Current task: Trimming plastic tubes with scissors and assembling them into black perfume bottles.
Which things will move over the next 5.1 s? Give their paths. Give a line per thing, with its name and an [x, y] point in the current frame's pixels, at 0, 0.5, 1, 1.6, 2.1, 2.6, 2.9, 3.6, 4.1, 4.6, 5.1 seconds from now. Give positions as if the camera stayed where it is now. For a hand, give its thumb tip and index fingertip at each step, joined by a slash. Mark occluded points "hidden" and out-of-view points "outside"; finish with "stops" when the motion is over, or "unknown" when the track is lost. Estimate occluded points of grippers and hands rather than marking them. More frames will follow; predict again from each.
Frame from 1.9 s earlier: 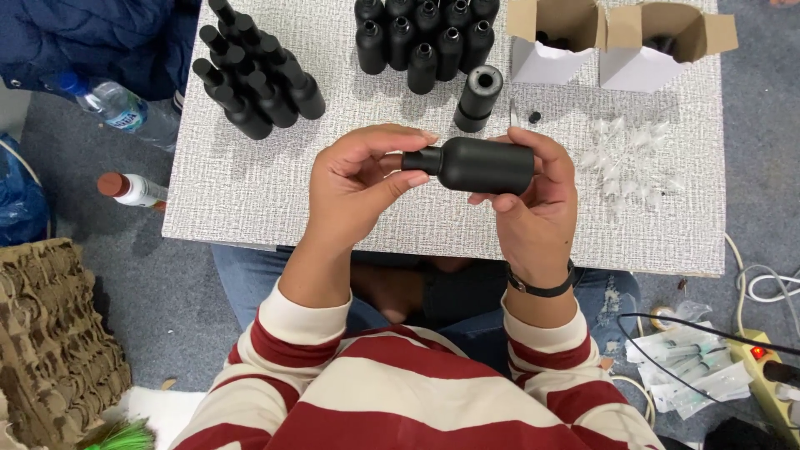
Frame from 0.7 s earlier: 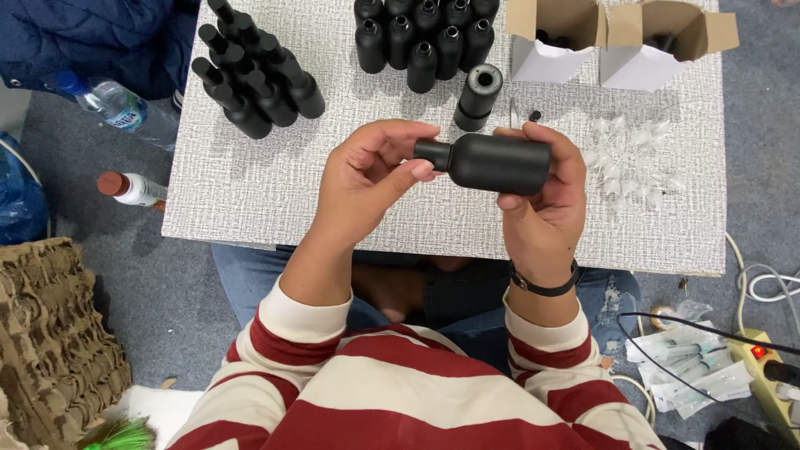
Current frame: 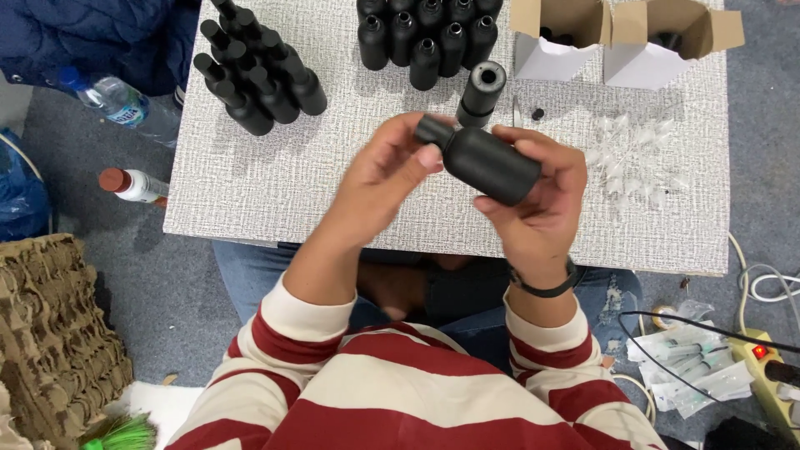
capped black perfume bottle: [482, 161] [440, 172] [449, 207] [456, 197] [473, 145] [463, 146] [467, 145] [475, 145] stops
left hand: [435, 153]/[445, 117] [440, 184]/[444, 135] [456, 209]/[450, 200] [472, 206]/[458, 185] [486, 176]/[482, 124] [472, 169]/[461, 110] [441, 149]/[435, 110] [435, 160]/[430, 120] [430, 158]/[429, 122] [435, 166]/[430, 136] [429, 166]/[421, 131]
right hand: [473, 199]/[526, 146] [469, 218]/[474, 183] [499, 167]/[485, 210] [508, 162]/[490, 207] [504, 169]/[502, 141] [493, 168]/[481, 136] [495, 168]/[504, 122] [519, 163]/[522, 113] [500, 177]/[529, 115] [507, 176]/[532, 115] [502, 175]/[541, 116]

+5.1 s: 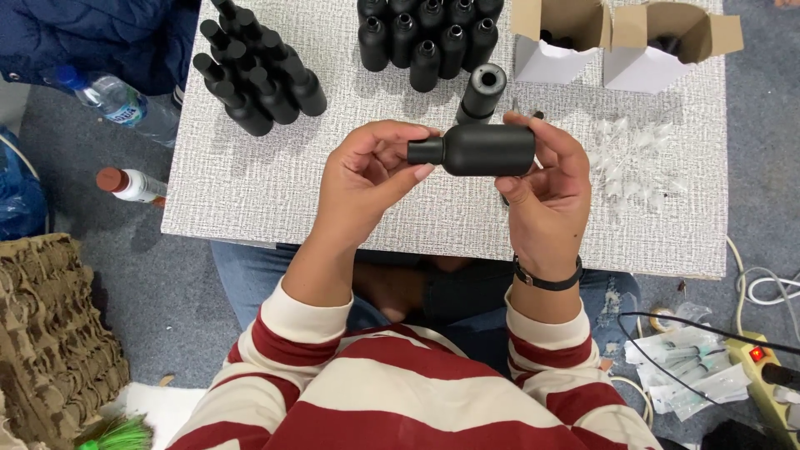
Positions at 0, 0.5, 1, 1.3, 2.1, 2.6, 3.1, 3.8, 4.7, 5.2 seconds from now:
capped black perfume bottle: [478, 150] [477, 151] [478, 154] [478, 146] [472, 142] [472, 140] [472, 139] [472, 140] [470, 145] [458, 141]
left hand: [429, 168]/[422, 133] [427, 167]/[422, 131] [427, 166]/[421, 129] [421, 164]/[414, 130] [413, 153]/[405, 118] [413, 153]/[405, 123] [415, 155]/[405, 126] [417, 160]/[405, 123] [414, 160]/[406, 123] [400, 142]/[389, 119]
right hand: [502, 177]/[541, 119] [504, 179]/[538, 131] [512, 183]/[542, 123] [511, 174]/[534, 113] [511, 173]/[535, 116] [516, 167]/[537, 114] [517, 161]/[529, 133] [519, 164]/[532, 149] [516, 170]/[533, 142] [510, 169]/[518, 152]

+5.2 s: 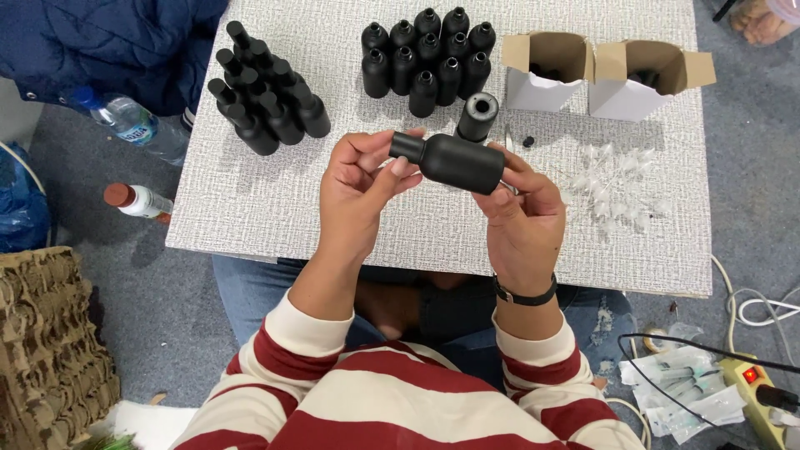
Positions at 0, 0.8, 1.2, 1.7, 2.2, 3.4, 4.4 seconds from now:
left hand: [400, 161]/[390, 140] [410, 172]/[390, 135] [412, 173]/[403, 131] [406, 172]/[405, 136] [407, 170]/[404, 129] [442, 208]/[429, 139] [442, 203]/[442, 161]
right hand: [500, 187]/[507, 172] [494, 196]/[505, 149] [498, 192]/[516, 148] [506, 191]/[528, 153] [492, 195]/[516, 146] [447, 205]/[485, 158] [446, 199]/[488, 163]

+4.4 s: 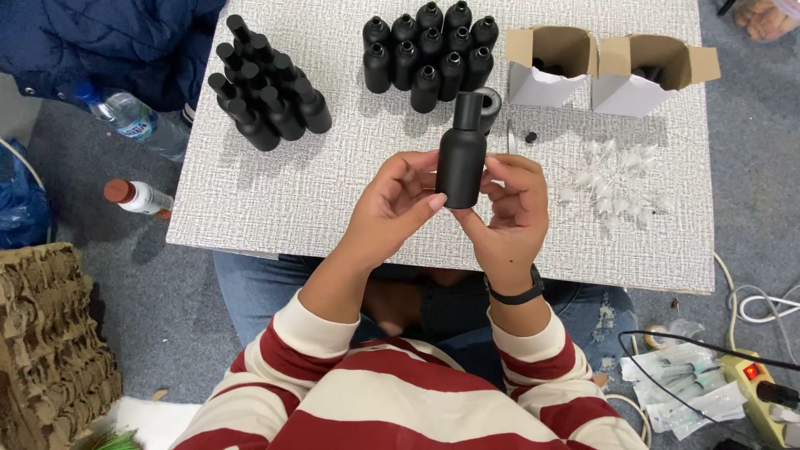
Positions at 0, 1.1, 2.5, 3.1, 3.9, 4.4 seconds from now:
capped black perfume bottle: [462, 156] [439, 160] [454, 161] [453, 159] [459, 158] [453, 166]
left hand: [442, 200]/[442, 157] [446, 199]/[430, 144] [420, 169]/[419, 145] [410, 160]/[404, 132] [413, 168]/[406, 131] [416, 168]/[404, 126]
right hand: [446, 196]/[489, 160] [448, 200]/[459, 161] [480, 188]/[516, 137] [475, 190]/[506, 138] [485, 186]/[515, 144] [491, 190]/[509, 174]

